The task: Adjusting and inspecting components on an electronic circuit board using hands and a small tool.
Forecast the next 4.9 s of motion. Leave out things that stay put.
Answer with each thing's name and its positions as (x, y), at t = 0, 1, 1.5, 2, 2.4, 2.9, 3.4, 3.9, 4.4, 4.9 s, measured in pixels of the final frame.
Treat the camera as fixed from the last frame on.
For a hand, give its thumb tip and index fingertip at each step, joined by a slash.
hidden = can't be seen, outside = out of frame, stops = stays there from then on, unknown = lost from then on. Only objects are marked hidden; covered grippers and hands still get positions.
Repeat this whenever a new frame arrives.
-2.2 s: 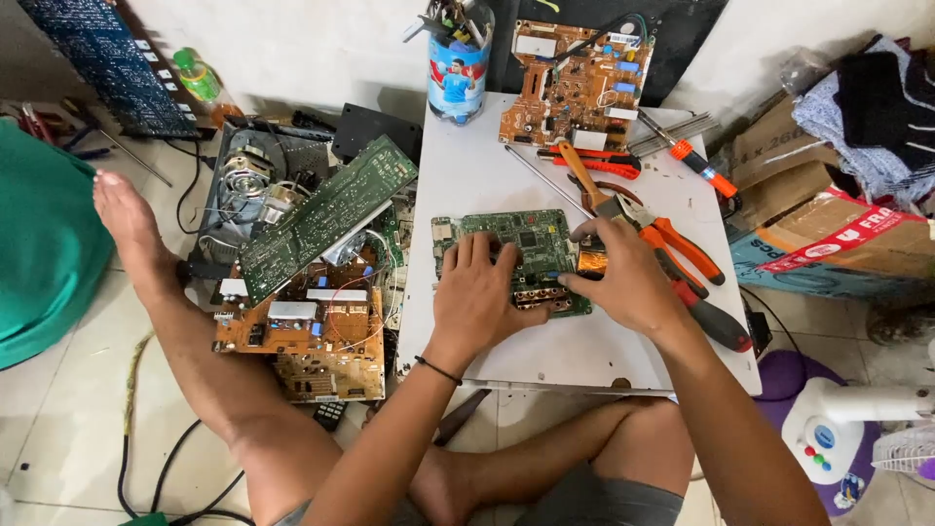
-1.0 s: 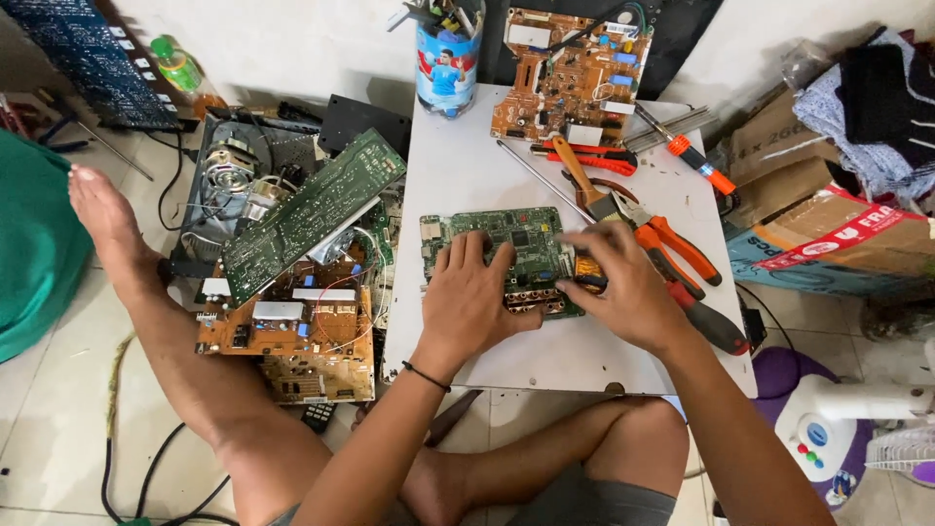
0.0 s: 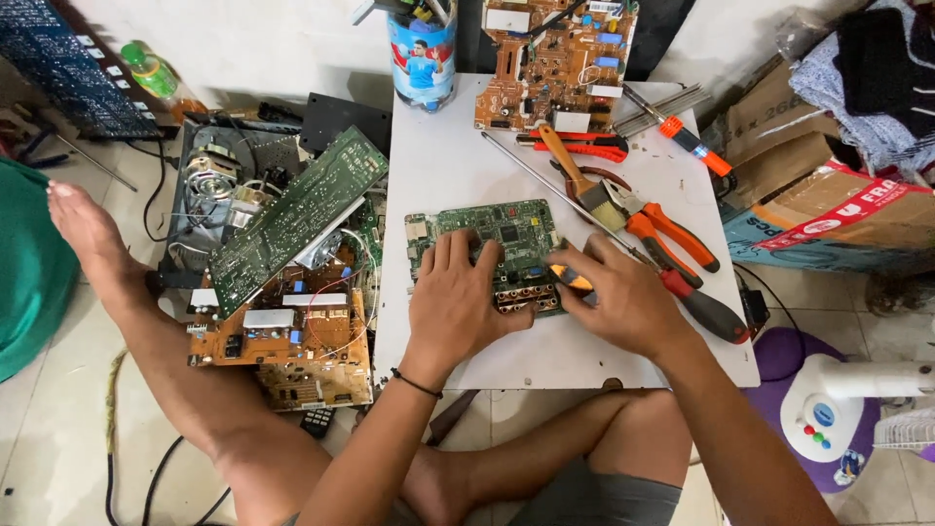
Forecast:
small orange transformer coil: (573, 279) (570, 298) (575, 298) (590, 286) (625, 288) (670, 278) (634, 267) (602, 252) (610, 286) (595, 366)
left hand: (542, 319)/(491, 264) (544, 315)/(489, 263) (542, 319)/(489, 263) (542, 314)/(488, 260) (544, 315)/(489, 261) (543, 314)/(487, 263) (546, 316)/(489, 266) (547, 315)/(494, 262) (533, 303)/(541, 282) (529, 302)/(542, 274)
right hand: (567, 292)/(551, 262) (557, 321)/(560, 277) (565, 315)/(558, 269) (563, 298)/(584, 269) (627, 284)/(607, 256) (624, 296)/(633, 251) (599, 304)/(609, 284) (567, 270)/(592, 263) (569, 294)/(598, 306) (574, 344)/(571, 331)

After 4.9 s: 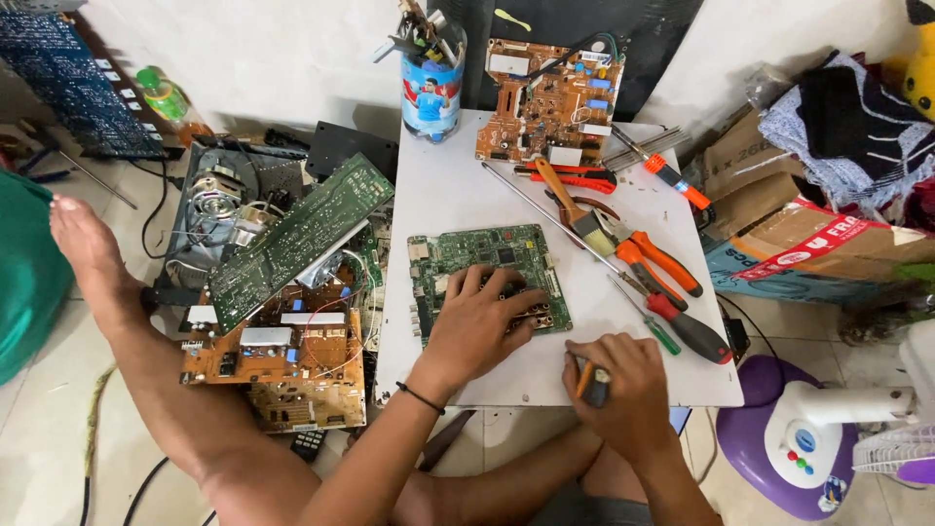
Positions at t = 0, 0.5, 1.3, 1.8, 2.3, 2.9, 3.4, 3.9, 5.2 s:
green circuit board with ports and copper coils: (486, 279) (487, 279) (490, 278) (491, 288) (491, 288) (491, 288) (491, 288) (491, 296) (492, 218)
small orange transformer coil: (592, 383) (581, 363) (538, 327) (505, 292) (502, 273) (497, 264) hidden hidden (492, 222)
dark ferrite core piece: hidden hidden hidden (542, 362) (572, 354) (564, 333) (564, 343) (555, 339) (523, 219)
left hand: (529, 321)/(541, 294) (533, 321)/(541, 298) (545, 367)/(533, 319) (497, 271)/(499, 278) (501, 267)/(503, 266) (495, 273)/(494, 255) (498, 272)/(503, 245) (496, 277)/(501, 238) (507, 246)/(485, 215)
right hand: (572, 362)/(569, 349) (547, 366)/(549, 346) (511, 372)/(507, 358) (516, 367)/(524, 320) (552, 359)/(537, 320) (559, 354)/(542, 326) (550, 365)/(534, 330) (542, 362)/(525, 328) (527, 260)/(515, 243)

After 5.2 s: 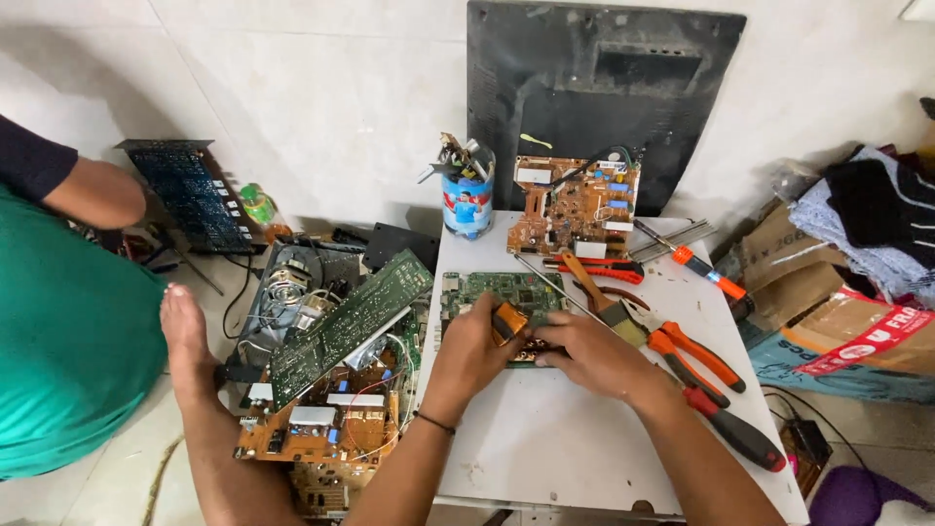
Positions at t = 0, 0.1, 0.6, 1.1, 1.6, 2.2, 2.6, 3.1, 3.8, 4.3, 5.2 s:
small orange transformer coil: (508, 320) (505, 320) (498, 345) (497, 346) (482, 343) (479, 355) (477, 346) (487, 324) (493, 327) (492, 327) (486, 333)
left hand: (522, 343)/(503, 314) (518, 341)/(498, 313) (517, 364)/(486, 344) (514, 362)/(481, 346) (516, 356)/(478, 347) (501, 367)/(479, 356) (499, 358)/(470, 338) (497, 346)/(481, 322) (501, 349)/(492, 324) stops
right hand: (541, 357)/(531, 340) (540, 356)/(533, 341) (541, 353)/(529, 333) (540, 362)/(531, 347) (542, 358)/(528, 345) (539, 359)/(517, 346) (534, 352)/(523, 352) (531, 354)/(522, 354) (582, 331)/(558, 331) (562, 347)/(544, 354) (500, 340)/(480, 306)

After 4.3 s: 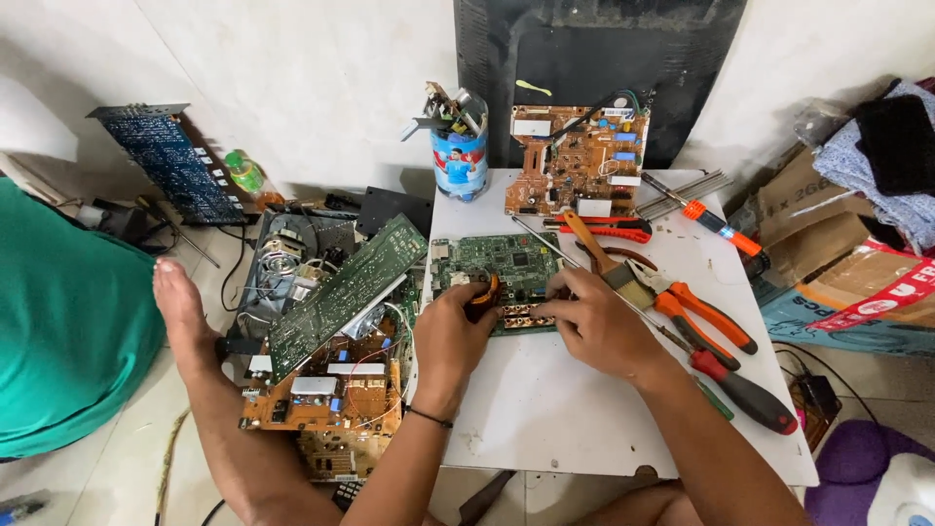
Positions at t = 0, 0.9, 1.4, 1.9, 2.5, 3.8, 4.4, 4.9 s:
small orange transformer coil: (486, 292) (480, 299) (474, 296) (507, 280) (508, 280) (520, 278) (536, 287) (551, 306)
left hand: (498, 314)/(485, 289) (492, 316)/(483, 286) (491, 308)/(464, 274) (498, 308)/(457, 259) (498, 309)/(498, 300) stops
right hand: (560, 311)/(542, 319) (494, 307)/(472, 271) (492, 292)/(479, 286) (501, 294)/(507, 279) (501, 290)/(516, 282) (508, 298)/(505, 270) (520, 301)/(525, 286) (549, 319)/(532, 307)

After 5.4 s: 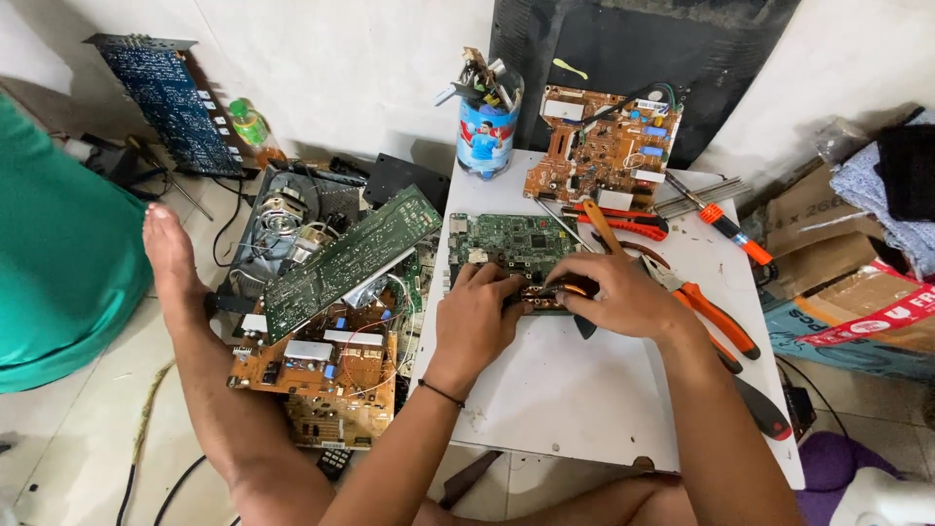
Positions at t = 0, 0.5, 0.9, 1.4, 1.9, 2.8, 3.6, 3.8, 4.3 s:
small orange transformer coil: (576, 288) (588, 284) (606, 315) hidden hidden hidden hidden hidden hidden
left hand: (523, 307)/(524, 287) (524, 309)/(524, 288) (523, 309)/(525, 289) (526, 311)/(526, 290) (528, 312)/(527, 291) (553, 318)/(542, 299) stops
right hand: (563, 300)/(554, 284) (557, 290)/(550, 244) (590, 312)/(580, 300) (590, 340)/(567, 324) (584, 340)/(567, 328) (586, 328)/(581, 320) (585, 290)/(579, 284) (582, 295)/(578, 287) (598, 311)/(590, 300)

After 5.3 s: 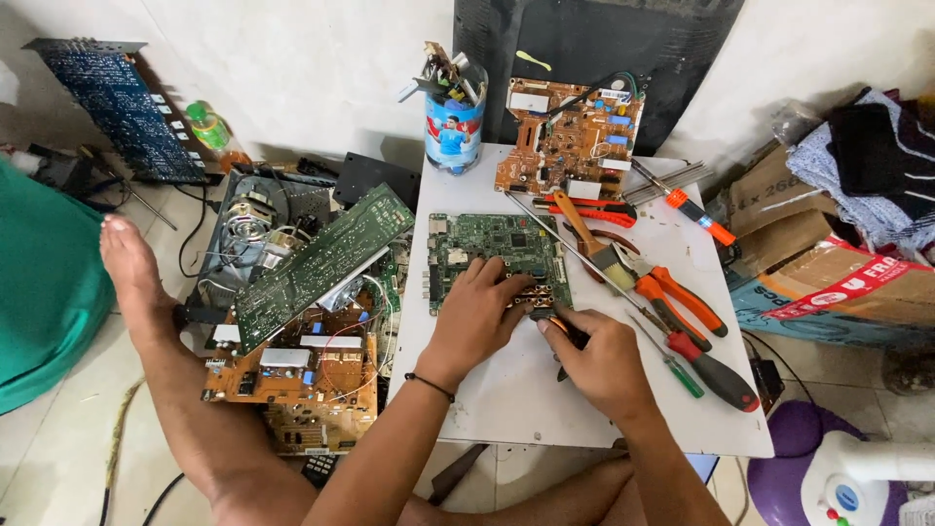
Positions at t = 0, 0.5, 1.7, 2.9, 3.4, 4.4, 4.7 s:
small orange transformer coil: (565, 330) (566, 329) (537, 304) (535, 281) (533, 328) (488, 299) (469, 279)
dark ferrite core piece: (562, 373) (562, 373) hidden (573, 292) stops
left hand: (530, 309)/(527, 287) (523, 304)/(513, 304) (542, 331)/(523, 325) (516, 297)/(536, 237) (546, 342)/(558, 267) (504, 317)/(506, 278) (509, 301)/(486, 262)
right hand: (544, 330)/(551, 314) (541, 319)/(543, 315) (567, 291)/(553, 285) (557, 298)/(544, 286) (557, 299)/(549, 291) (553, 307)/(548, 287) (556, 302)/(548, 283)

